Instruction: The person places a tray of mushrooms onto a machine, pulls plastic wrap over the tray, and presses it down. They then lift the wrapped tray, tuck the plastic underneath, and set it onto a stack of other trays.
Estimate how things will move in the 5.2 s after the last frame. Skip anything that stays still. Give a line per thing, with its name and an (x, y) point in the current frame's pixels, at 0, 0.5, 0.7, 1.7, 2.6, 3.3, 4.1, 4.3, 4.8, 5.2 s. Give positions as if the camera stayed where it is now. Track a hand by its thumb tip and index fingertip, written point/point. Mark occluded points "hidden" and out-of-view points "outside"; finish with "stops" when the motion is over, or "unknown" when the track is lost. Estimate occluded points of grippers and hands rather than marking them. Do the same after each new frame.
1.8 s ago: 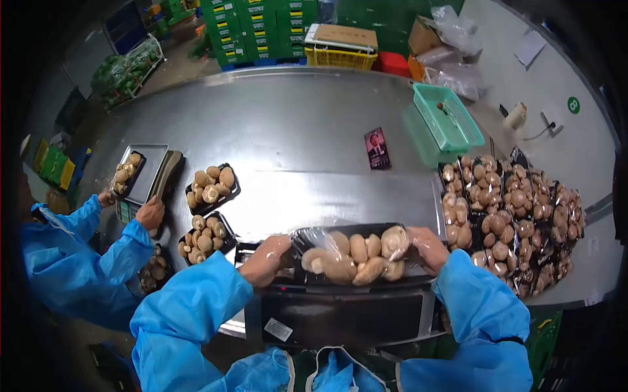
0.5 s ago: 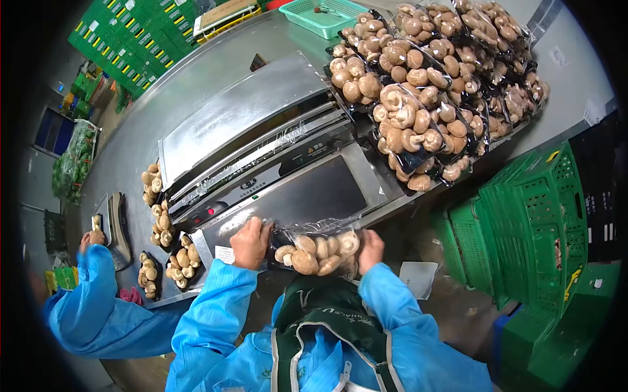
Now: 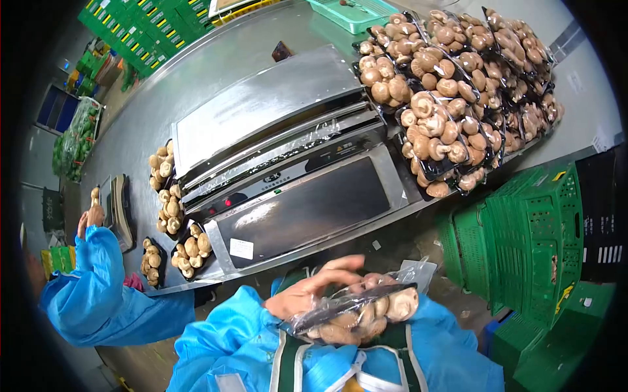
black tray of mushrooms: (355, 314) (326, 264) (350, 221) hidden hidden hidden hidden hidden hidden hidden
black tray of mushrooms: (191, 251) (191, 251) (191, 251) (192, 251) (149, 227) (250, 114) (246, 110) stops
clear plastic wrap: (355, 304) (332, 264) (347, 228) (268, 162) (268, 162) (268, 162) (268, 162) (271, 160) (263, 147) (235, 73)
left hand: (330, 307)/(348, 291) (302, 241)/(329, 231) (278, 189)/(333, 182) (165, 269)/(163, 268) (123, 241)/(130, 235) (206, 113)/(212, 119) (195, 145)/(196, 136) (186, 185)/(192, 173) (200, 172)/(201, 168) (177, 104)/(189, 82)
right hand: (368, 283)/(360, 279) (376, 263)/(347, 233) (407, 208)/(379, 205) (208, 198)/(209, 187) (151, 208)/(158, 184) (273, 84)/(283, 72) (292, 75)/(281, 70) (349, 104)/(324, 105) (323, 94)/(321, 96) (294, 43)/(263, 40)

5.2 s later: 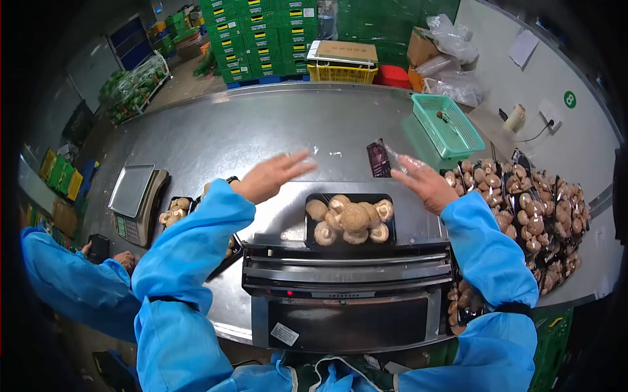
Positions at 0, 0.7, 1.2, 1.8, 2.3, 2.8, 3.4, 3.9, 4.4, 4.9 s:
black tray of mushrooms: (349, 221) (356, 268) (346, 325) (367, 348) outside outside (546, 246) hidden hidden hidden
clear plastic wrap: (348, 171) (356, 259) (344, 307) (367, 333) outside (357, 388) (540, 244) (345, 267) stops
left hand: (285, 177)/(311, 165) (299, 253)/(314, 256) (296, 323)/(303, 319) (337, 319)/(329, 321) outside (374, 391)/(390, 383) (466, 336)/(467, 319) (320, 304)/(327, 285) (184, 256)/(184, 258) (180, 255)/(187, 252)
right hand: (421, 182)/(401, 168) (413, 248)/(401, 248) (407, 311)/(395, 314) (416, 349)/(409, 352) outside outside/(402, 381) (559, 273)/(554, 262) (559, 228)/(563, 219) (415, 180)/(409, 159) (225, 221)/(236, 224)

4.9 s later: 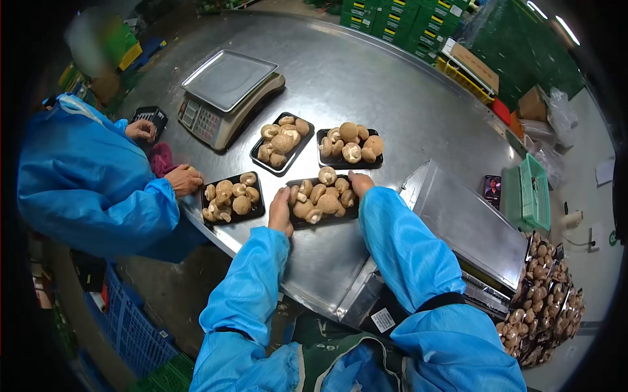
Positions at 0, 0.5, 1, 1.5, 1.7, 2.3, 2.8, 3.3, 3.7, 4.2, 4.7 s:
black tray of mushrooms: (322, 199) (433, 198) (487, 242) (484, 241) (483, 240) (481, 239) (481, 239) (481, 239) (481, 239) (485, 249) (430, 329)
single brown mushroom: (327, 175) (453, 170) (499, 220) (511, 210) (511, 249) (499, 253) (499, 253) (499, 253) (499, 253) (495, 267) (445, 343)
clear plastic wrap: (393, 258) (393, 258) (393, 258) (393, 258) (393, 258) (393, 258) (412, 260) (478, 177) (443, 205) (434, 232) (381, 310)
left hand: (286, 187)/(290, 187) (411, 169)/(415, 166) (498, 216)/(493, 220) (491, 218)/(486, 218) (488, 220)/(482, 218) (451, 234)/(451, 219) (443, 266)/(448, 266) (528, 201)/(548, 202) (462, 189)/(485, 193) (473, 226)/(474, 220) (416, 312)/(417, 315)
right hand: (347, 172)/(351, 178) (491, 191)/(476, 191) (514, 231)/(515, 223) (517, 217)/(515, 213) (523, 247)/(517, 243) (522, 287)/(522, 282) (505, 298)/(502, 298) (557, 254)/(564, 244) (514, 238)/(516, 221) (513, 258)/(509, 251) (475, 332)/(466, 331)

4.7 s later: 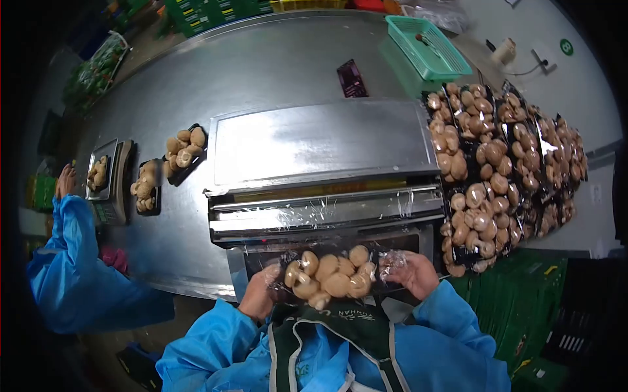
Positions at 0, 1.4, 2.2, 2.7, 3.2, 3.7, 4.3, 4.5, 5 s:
black tray of mushrooms: (330, 275) (366, 305) (319, 377) (453, 251) hidden hidden hidden hidden hidden
black tray of mushrooms: (185, 152) (185, 152) (185, 152) (185, 152) (185, 152) (179, 154) (171, 143) (179, 114) (301, 145)
single brown mushroom: (359, 284) (383, 330) hidden hidden hidden hidden hidden hidden hidden
clear plastic wrap: (330, 262) (354, 283) (317, 346) (426, 238) (326, 210) stops
left hand: (278, 269)/(292, 268) (350, 278)/(347, 282) (299, 375)/(332, 369) (385, 288)/(405, 278) (257, 260)/(271, 234) (156, 169)/(160, 172) (138, 154)/(149, 153) (134, 128)/(149, 120) (242, 142)/(251, 140)
right hand: (403, 252)/(388, 256) (386, 298)/(381, 296) outside/(341, 364) (500, 261)/(487, 252) (499, 146)/(510, 146) (177, 124)/(183, 105) (180, 130)/(182, 111) (196, 94)/(204, 72) (356, 138)/(353, 107)

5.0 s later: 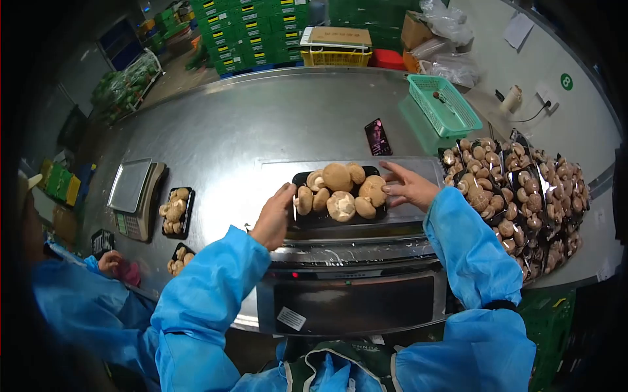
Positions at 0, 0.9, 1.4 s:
clear plastic wrap: (348, 255) (348, 250) (346, 239)
left hand: (292, 186)/(296, 185) (286, 249)/(288, 244) (278, 243)/(277, 242)
right hand: (386, 190)/(383, 164) (425, 244)/(411, 238) (425, 231)/(419, 231)

